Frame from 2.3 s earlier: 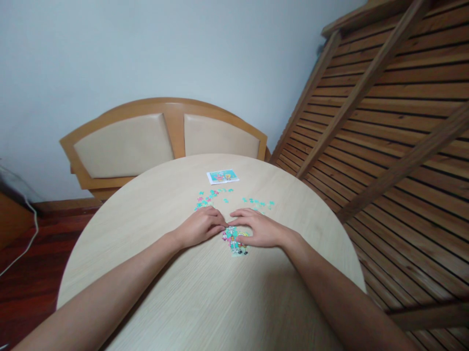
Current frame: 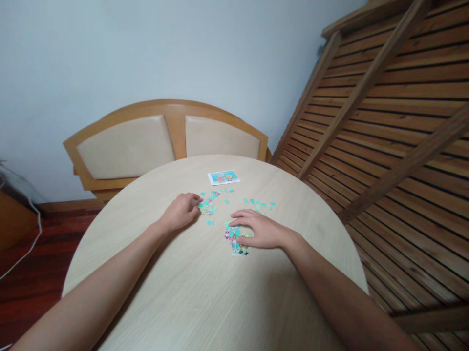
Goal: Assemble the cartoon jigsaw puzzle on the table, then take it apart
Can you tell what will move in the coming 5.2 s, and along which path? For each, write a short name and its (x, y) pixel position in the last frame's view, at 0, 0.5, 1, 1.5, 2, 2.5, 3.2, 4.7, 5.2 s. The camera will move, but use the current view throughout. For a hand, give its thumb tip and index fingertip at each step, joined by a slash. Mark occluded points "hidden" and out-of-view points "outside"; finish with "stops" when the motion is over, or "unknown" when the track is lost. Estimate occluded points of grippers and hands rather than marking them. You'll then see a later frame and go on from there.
pink puzzle piece: (202, 200) (187, 201) (187, 203) (188, 203) (220, 226) (227, 234) (230, 237) (224, 239) (224, 239)
left hand: (197, 208)/(200, 202) (186, 202)/(190, 204) (185, 206)/(188, 206) (185, 207)/(188, 207) (223, 226)/(218, 228) (231, 235)/(228, 238) (228, 235)/(227, 241) (218, 217)/(218, 217) (223, 213)/(223, 203)

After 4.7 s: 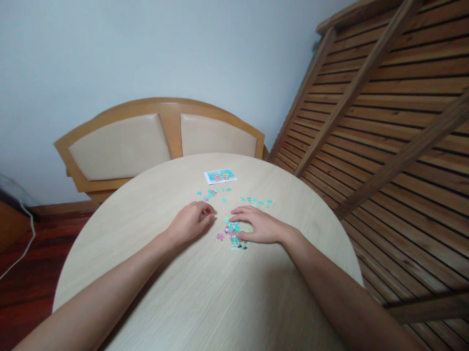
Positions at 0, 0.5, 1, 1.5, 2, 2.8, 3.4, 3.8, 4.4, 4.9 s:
pink patterned puzzle piece: hidden hidden hidden hidden (217, 216) (227, 228) (228, 232) stops
left hand: (213, 215)/(213, 216) (219, 211)/(219, 201) (221, 208)/(219, 195) (219, 216)/(224, 215) (217, 216)/(220, 216) (227, 227)/(229, 231) (231, 231)/(229, 234) (230, 231)/(229, 237) (225, 238)/(230, 228) (220, 238)/(221, 239)

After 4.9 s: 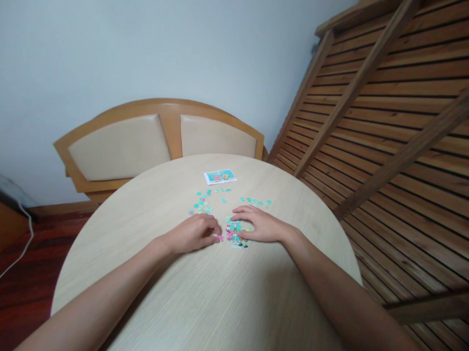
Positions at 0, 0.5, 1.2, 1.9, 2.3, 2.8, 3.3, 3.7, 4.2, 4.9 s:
left hand: (220, 239)/(221, 239) (221, 239)/(221, 237) (223, 235)/(224, 233) (224, 240)/(226, 241) (214, 225)/(218, 223) (195, 213)/(196, 214) (198, 216)/(201, 215) (197, 212)/(199, 210) (208, 219)/(211, 219) (210, 219)/(210, 217)
right hand: (237, 237)/(230, 222) (237, 236)/(230, 221) (237, 235)/(230, 221) (245, 216)/(238, 211) (268, 200)/(265, 199) (248, 211)/(247, 211) (248, 212)/(248, 211) (249, 210)/(247, 213) stops

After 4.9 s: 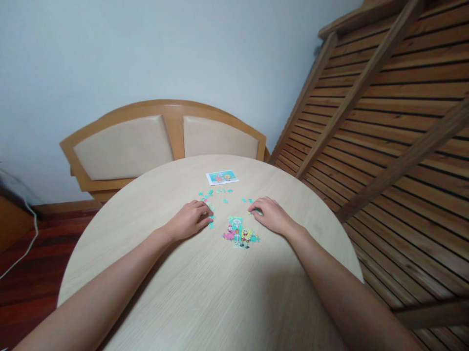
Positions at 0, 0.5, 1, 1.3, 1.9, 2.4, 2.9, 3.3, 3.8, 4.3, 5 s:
teal and pink puzzle piece: hidden (214, 219) (216, 219) (222, 222) (223, 224) (219, 229) (218, 228) (215, 230) (215, 230) (215, 230) hidden
cream patterned puzzle piece: (250, 212) (250, 212) (250, 212) (249, 211) hidden hidden (248, 213) (247, 214) (247, 215) (244, 218) (229, 227)
left hand: (212, 219)/(212, 218) (216, 221)/(214, 219) (215, 220)/(219, 219) (220, 219)/(219, 223) (224, 223)/(226, 227) (218, 223)/(220, 228) (218, 230)/(219, 227) (212, 227)/(221, 229) (213, 226)/(219, 231) (215, 230)/(217, 230) (229, 229)/(228, 233)
right hand: (254, 212)/(249, 213) (254, 212)/(249, 213) (254, 212)/(249, 213) (252, 212)/(248, 214) (234, 238)/(231, 228) (235, 238)/(231, 228) (249, 216)/(248, 214) (250, 215)/(247, 216) (250, 216)/(247, 216) (245, 220)/(243, 220) (229, 230)/(225, 218)

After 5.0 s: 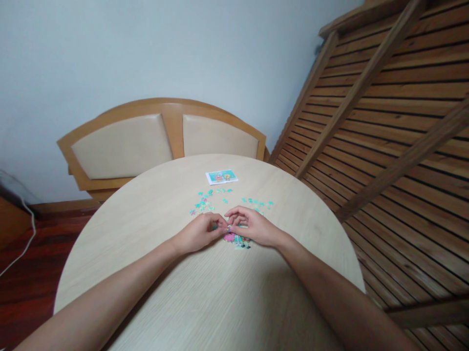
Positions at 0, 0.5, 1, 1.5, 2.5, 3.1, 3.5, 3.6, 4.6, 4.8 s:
partly assembled cartoon puzzle: (239, 237) (239, 237) (239, 237) (239, 237) (239, 237) (239, 237) (239, 237) (239, 234) (235, 227) (236, 226)
cream patterned puzzle piece: (229, 227) (227, 226) (228, 231) (231, 240) (228, 245) (226, 246) (225, 240) stops
left hand: (229, 230)/(228, 233) (226, 221)/(225, 225) (228, 227)/(229, 232) (233, 238)/(235, 241) (228, 241)/(231, 245) (225, 245)/(229, 234) (225, 244)/(228, 238) (225, 244)/(227, 239) (191, 214)/(192, 214) (192, 215)/(192, 217)
right hand: (229, 231)/(225, 219) (226, 232)/(229, 227) (233, 236)/(232, 232) (240, 238)/(236, 233) (240, 240)/(236, 234) (240, 240)/(236, 234) (240, 240)/(236, 235) (240, 239)/(236, 235) (237, 229)/(232, 227) (237, 229)/(232, 227)

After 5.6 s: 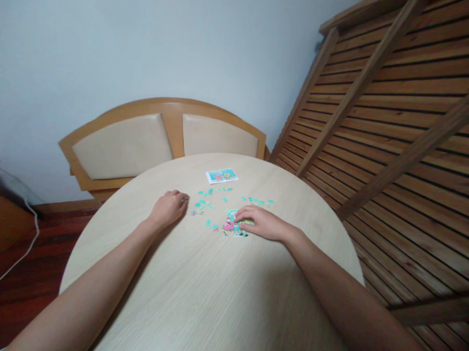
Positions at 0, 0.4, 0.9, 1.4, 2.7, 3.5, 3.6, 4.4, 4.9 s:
pink and turquoise puzzle piece: (185, 199) (181, 199) (188, 207) (189, 210) (220, 225) (226, 228) stops
left hand: (187, 201)/(188, 200) (179, 201)/(182, 202) (188, 209)/(189, 211) (185, 214)/(190, 215) (222, 220)/(223, 222) (228, 227)/(231, 224) (228, 228)/(232, 225) (226, 231)/(227, 222) (197, 205)/(198, 207)
right hand: (238, 227)/(233, 225) (238, 227)/(233, 225) (238, 227)/(232, 225) (238, 227)/(232, 225) (240, 234)/(234, 230) stops

